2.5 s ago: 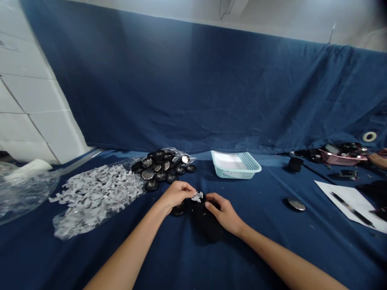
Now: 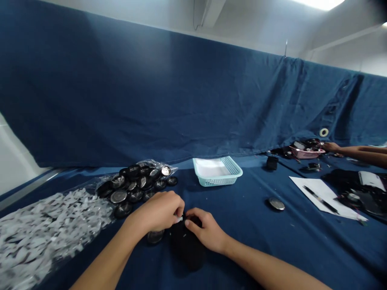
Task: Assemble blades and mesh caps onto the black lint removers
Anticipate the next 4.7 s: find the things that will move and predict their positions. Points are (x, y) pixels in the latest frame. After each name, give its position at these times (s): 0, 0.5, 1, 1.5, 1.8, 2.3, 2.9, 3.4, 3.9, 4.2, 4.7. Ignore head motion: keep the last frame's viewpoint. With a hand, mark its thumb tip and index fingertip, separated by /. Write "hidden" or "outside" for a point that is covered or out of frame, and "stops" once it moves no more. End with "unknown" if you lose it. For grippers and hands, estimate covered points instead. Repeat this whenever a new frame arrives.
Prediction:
left hand: (174, 218)/(179, 220) (176, 220)/(182, 220) (173, 213)/(176, 219) (175, 212)/(177, 220) (175, 215)/(181, 214) (182, 219)/(187, 217) (184, 215)/(183, 215) (189, 222)/(191, 220) (175, 235)/(188, 208) (174, 239)/(190, 212) (174, 245)/(191, 212)

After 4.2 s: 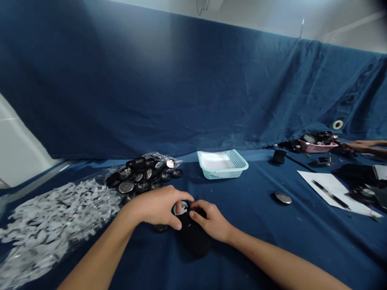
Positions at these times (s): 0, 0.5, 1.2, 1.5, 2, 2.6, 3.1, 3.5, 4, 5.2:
left hand: (179, 227)/(194, 202) (179, 232)/(196, 202) (177, 226)/(192, 201) (180, 232)/(196, 203) (182, 227)/(195, 195) (184, 229)/(197, 204) (185, 221)/(195, 197) (188, 212)/(192, 197) (184, 236)/(191, 216) (182, 236)/(189, 213)

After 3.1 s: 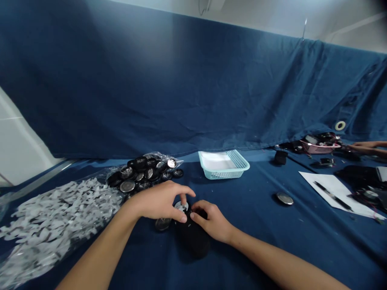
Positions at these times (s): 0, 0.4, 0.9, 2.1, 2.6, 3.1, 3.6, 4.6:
black lint remover: (193, 234) (194, 233) (194, 234) (194, 235) (194, 235) (195, 237) (196, 240) (188, 254)
white plastic blade rotor: (181, 208) (184, 206) (181, 210) (180, 210) (180, 210) (179, 213) (178, 216) (177, 223)
left hand: (186, 221)/(196, 197) (189, 212)/(194, 197) (185, 236)/(193, 215) (184, 236)/(190, 213) (182, 228)/(189, 209) (186, 236)/(186, 227) (191, 245)/(188, 236) (188, 227)/(182, 204)
right hand: (192, 216)/(189, 212) (193, 215)/(190, 212) (192, 215)/(190, 213) (192, 216)/(190, 214) (192, 216)/(189, 213) (192, 216)/(189, 214) (192, 217)/(189, 216) (189, 234)/(184, 224)

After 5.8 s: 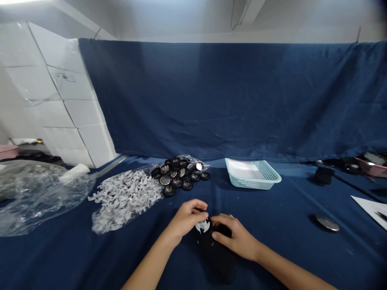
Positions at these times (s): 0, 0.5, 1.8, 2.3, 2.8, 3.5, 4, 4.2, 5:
left hand: (209, 216)/(208, 208) (208, 228)/(211, 212) (205, 227)/(210, 211) (204, 215)/(206, 206) (208, 216)/(211, 206) (209, 224)/(211, 208) (201, 217)/(202, 209) (204, 214)/(205, 209) (201, 229)/(206, 209)

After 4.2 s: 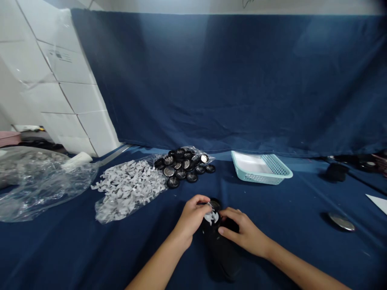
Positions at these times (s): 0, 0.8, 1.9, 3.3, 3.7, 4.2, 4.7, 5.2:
white plastic blade rotor: (212, 217) (209, 219) (209, 226) (211, 218) (210, 221) (204, 226) (208, 221) hidden
black-rimmed metal mesh cap: (214, 204) (214, 204) (214, 204) (214, 204) (214, 204) (214, 204) (225, 193) (208, 219)
left hand: (212, 208)/(212, 203) (209, 224)/(213, 203) (213, 223)/(216, 207) (208, 217)/(213, 205) (207, 215)/(211, 204) (208, 248)/(217, 212) (209, 246)/(214, 214) (208, 246)/(214, 202)
right hand: (220, 231)/(217, 222) (220, 231)/(216, 219) (220, 233)/(217, 219) (221, 233)/(218, 223) (221, 233)/(217, 219) (223, 213)/(219, 196) (221, 199)/(220, 187) (209, 235)/(201, 211)

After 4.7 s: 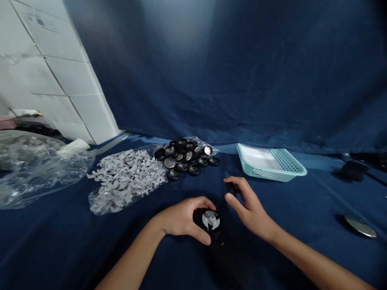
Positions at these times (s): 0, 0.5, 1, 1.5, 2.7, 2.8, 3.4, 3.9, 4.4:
black lint remover: (224, 251) (221, 254) (222, 258) (221, 252) (188, 241) (186, 240) (190, 233) (188, 240) (198, 239)
black-rimmed metal mesh cap: (230, 190) (210, 219) (207, 222) (209, 222) (210, 220) (207, 220) (213, 210) (210, 219) (218, 212)
left hand: (211, 249)/(217, 212) (210, 249)/(217, 198) (207, 252)/(214, 191) (211, 244)/(215, 189) (204, 187)/(213, 215) (204, 188)/(213, 217) (204, 185)/(204, 201) (203, 186)/(208, 203) (205, 190)/(203, 204)
right hand: (226, 196)/(224, 182) (212, 236)/(203, 210) (213, 237)/(199, 214) (217, 238)/(198, 216) (215, 235)/(203, 216) (216, 236)/(202, 218) (211, 228)/(205, 197) (217, 230)/(203, 210) (216, 204)/(208, 194)

